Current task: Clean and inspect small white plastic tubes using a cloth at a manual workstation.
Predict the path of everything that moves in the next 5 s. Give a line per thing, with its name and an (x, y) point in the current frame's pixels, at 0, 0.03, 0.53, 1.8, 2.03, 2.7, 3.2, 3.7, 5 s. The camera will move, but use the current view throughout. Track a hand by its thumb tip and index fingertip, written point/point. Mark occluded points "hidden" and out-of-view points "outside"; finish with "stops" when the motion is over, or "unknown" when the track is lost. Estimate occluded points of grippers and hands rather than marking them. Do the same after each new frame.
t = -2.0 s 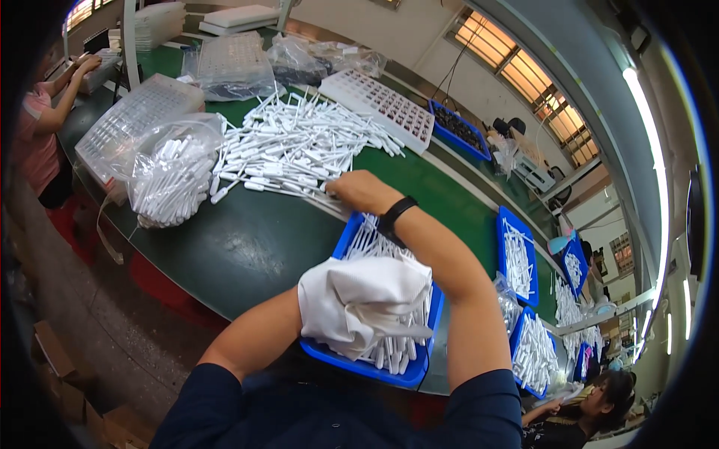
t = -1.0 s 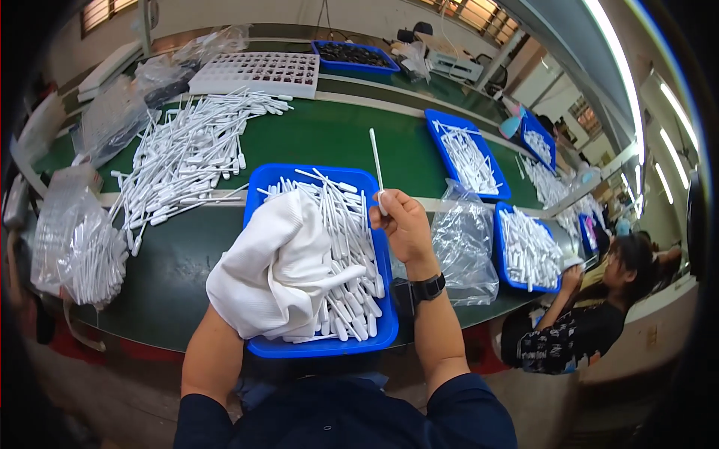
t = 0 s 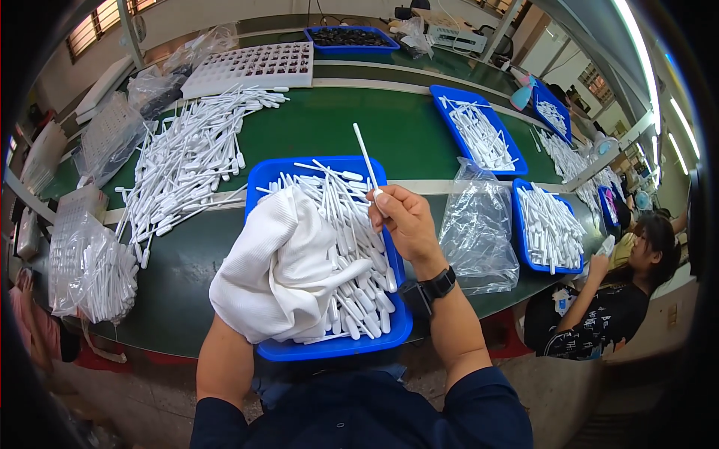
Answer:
white cloth: (277, 267) (279, 267) (278, 272) (275, 286) (283, 283) (271, 275) (279, 267) (278, 265) (265, 267)
white plastic tube: (367, 162) (368, 162) (406, 136) hidden hidden hidden hidden hidden hidden
white plastic tube: hidden hidden hidden (247, 181) (264, 143) (345, 122) (365, 151) (360, 150) (299, 246)
left hand: (288, 230)/(297, 202) (293, 234)/(297, 203) (310, 251)/(285, 189) (317, 289)/(315, 238) (322, 286)/(322, 243) (334, 299)/(326, 254) (319, 269)/(300, 214) (313, 266)/(295, 211) (302, 248)/(290, 219)
right hand: (380, 194)/(365, 197) (382, 194)/(367, 196) (421, 163)/(420, 162) (265, 183)/(269, 170) (267, 139)/(268, 128) (368, 153)/(362, 153) (379, 185)/(371, 183) (370, 186)/(362, 184) (306, 255)/(305, 250)

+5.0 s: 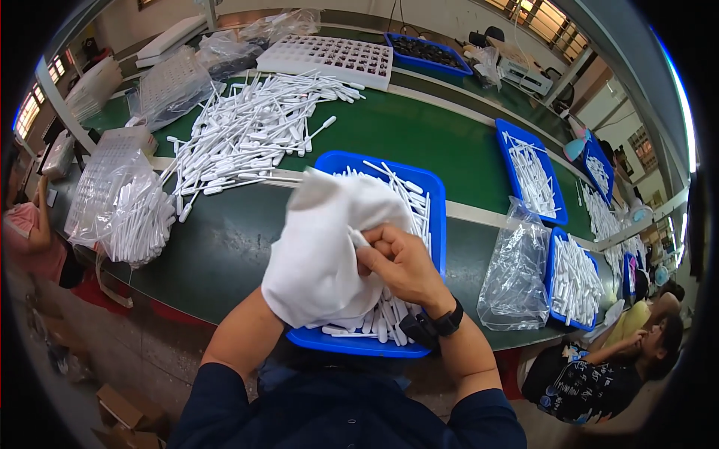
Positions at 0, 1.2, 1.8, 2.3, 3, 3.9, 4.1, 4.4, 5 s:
white cloth: (324, 249) (340, 257) (325, 252) (304, 250) (312, 249) (327, 246) (327, 245) (328, 247) (317, 238)
white plastic tube: (357, 238) (403, 218) (431, 217) hidden hidden hidden hidden hidden hidden
white plastic tube: (321, 128) (321, 128) (321, 128) (321, 128) (409, 128) (460, 174) (459, 173) (457, 175) (346, 235)
left hand: (368, 241)/(359, 210) (366, 198)/(378, 210) (348, 197)/(363, 209) (331, 215)/(327, 193) (333, 242)/(341, 196) (352, 253)/(373, 200) (354, 246)/(375, 199) (356, 232)/(376, 193) (341, 205)/(355, 183)
right hand: (363, 249)/(361, 243) (422, 207)/(407, 212) (445, 192)/(430, 209) (340, 123)/(335, 119) (419, 164)/(418, 157) (451, 206)/(442, 204) (456, 208)/(447, 206) (449, 208)/(440, 204) (351, 258)/(352, 249)

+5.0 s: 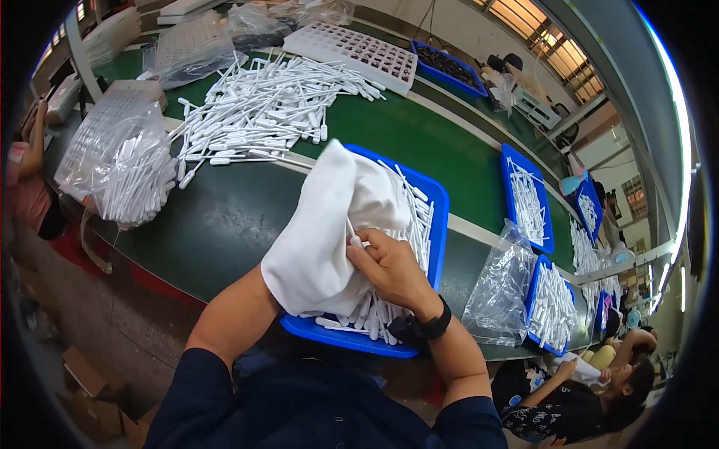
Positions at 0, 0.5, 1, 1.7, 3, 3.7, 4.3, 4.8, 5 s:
white cloth: (326, 230) (335, 244) (350, 252) (335, 275) (338, 232) (326, 239) (339, 243) (333, 239) (328, 239)
white plastic tube: (352, 232) (378, 168) (443, 200) hidden hidden hidden hidden hidden hidden
white plastic tube: hidden hidden hidden hidden hidden (353, 212) (399, 223) (364, 206) (342, 153)
left hand: (358, 202)/(370, 182) (387, 267)/(397, 221) (415, 249)/(414, 239) (366, 301)/(393, 273) (367, 198)/(380, 193) (356, 232)/(374, 213) (370, 194)/(385, 199) (375, 196)/(393, 193) (364, 195)/(383, 199)
right hand: (354, 255)/(354, 246) (368, 246)/(364, 231) (438, 198)/(421, 195) (365, 163)/(368, 158) (358, 215)/(352, 210) (351, 223)/(348, 220) (422, 192)/(416, 193) (369, 219)/(372, 213) (364, 220)/(364, 214)

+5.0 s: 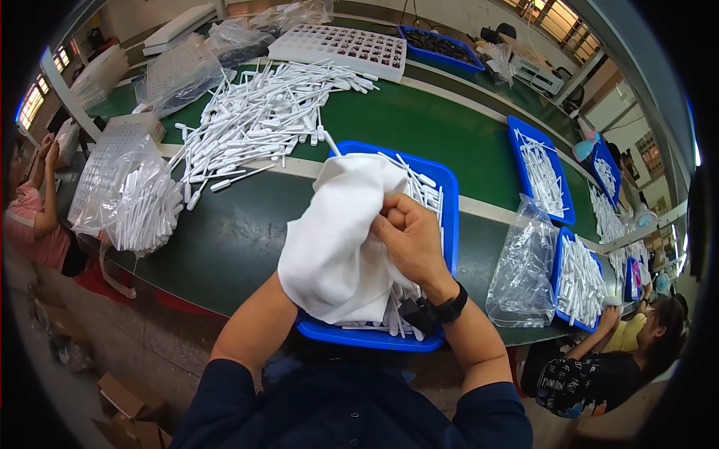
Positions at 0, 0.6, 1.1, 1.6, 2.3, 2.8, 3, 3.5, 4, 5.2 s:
white cloth: (335, 239) (339, 241) (350, 250) (351, 255) (351, 252) (335, 238) (333, 242) (324, 244) (317, 231) (345, 228)
white plastic tube: (336, 150) (349, 144) (400, 160) (414, 186) (412, 188) hidden hidden hidden hidden hidden
white plastic tube: hidden hidden hidden hidden hidden hidden hidden (323, 120) (339, 141) (361, 150)
left hand: (364, 190)/(385, 191) (363, 202)/(390, 199) (391, 222)/(409, 211) (399, 237)/(413, 223) (396, 218)/(407, 203) (366, 207)/(380, 210) (365, 191)/(376, 188) (374, 212)/(383, 183) (334, 173)/(361, 189) (376, 238)/(386, 208)
right hand: (368, 215)/(368, 209) (364, 220)/(367, 211) (398, 187)/(393, 189) (416, 180)/(403, 189) (426, 175)/(411, 185) (422, 170)/(421, 176) (356, 135)/(358, 131) (327, 118)/(336, 115) (371, 187)/(365, 195) (380, 208)/(371, 211)

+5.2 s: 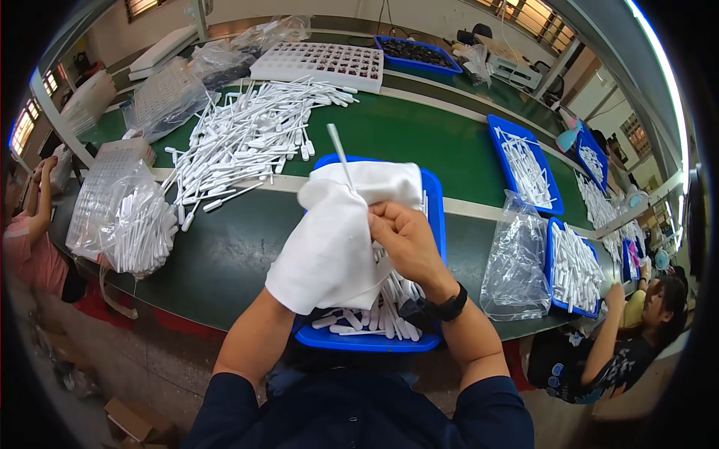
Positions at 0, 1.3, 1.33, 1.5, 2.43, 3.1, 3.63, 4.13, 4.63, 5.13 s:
white cloth: (335, 238) (329, 228) (325, 226) (321, 224) (316, 226) (341, 245) (347, 251) (342, 250) (336, 239) (344, 251)
white plastic tube: (344, 163) (357, 232) (355, 234) (349, 237) (348, 237) (385, 177) (407, 190) (404, 191) (404, 204) (425, 199)
left hand: (365, 245)/(372, 216) (358, 218)/(350, 198) (354, 218)/(347, 197) (346, 219)/(339, 197) (335, 203)/(328, 193) (370, 219)/(372, 214) (388, 222)/(390, 216) (362, 221)/(368, 217) (353, 202)/(360, 201) (369, 284)/(377, 231)
right hand: (366, 216)/(359, 220) (355, 242)/(362, 234) (354, 244)/(361, 236) (352, 246)/(355, 246) (350, 250)/(359, 243) (393, 198)/(388, 199) (392, 195)/(382, 200) (394, 192)/(384, 201) (410, 197)/(395, 199) (428, 171)/(419, 180)

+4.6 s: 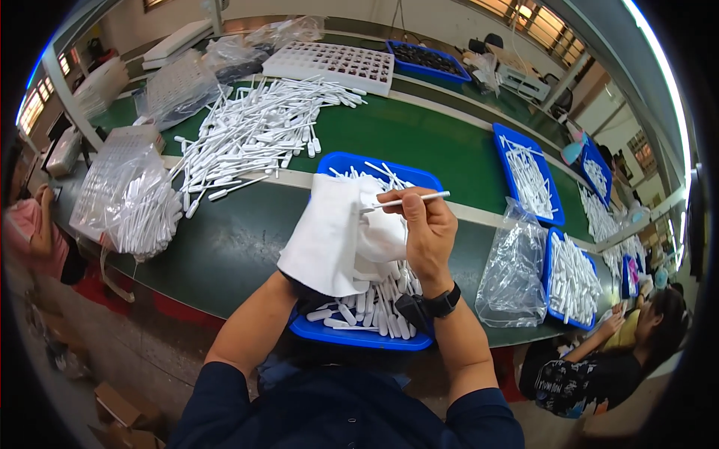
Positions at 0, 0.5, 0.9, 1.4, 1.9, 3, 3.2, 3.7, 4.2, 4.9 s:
white cloth: (335, 233) (342, 246) (347, 245) (344, 247) (332, 239) (326, 231) (323, 222) (325, 246) (345, 252) (345, 250)
white plastic tube: (402, 202) (424, 200) hidden hidden hidden hidden hidden hidden hidden hidden
white plastic tube: hidden hidden hidden (331, 139) (365, 150) (355, 229) (350, 236) (332, 167) (406, 192) (404, 193)
left hand: (353, 198)/(360, 198) (364, 280)/(375, 227) (362, 263)/(373, 227) (359, 290)/(376, 230) (351, 202)/(372, 193) (328, 199)/(352, 208) (298, 184)/(326, 187) (359, 208)/(360, 208) (390, 232)/(400, 228) (389, 218)/(406, 203)
right hand: (409, 196)/(394, 197) (428, 172)/(420, 181) (333, 134)/(345, 133) (340, 144)/(352, 144) (378, 193)/(371, 185) (355, 243)/(350, 239) (352, 246)/(346, 246) (365, 227)/(365, 221) (401, 190)/(387, 199) (404, 187)/(388, 195)

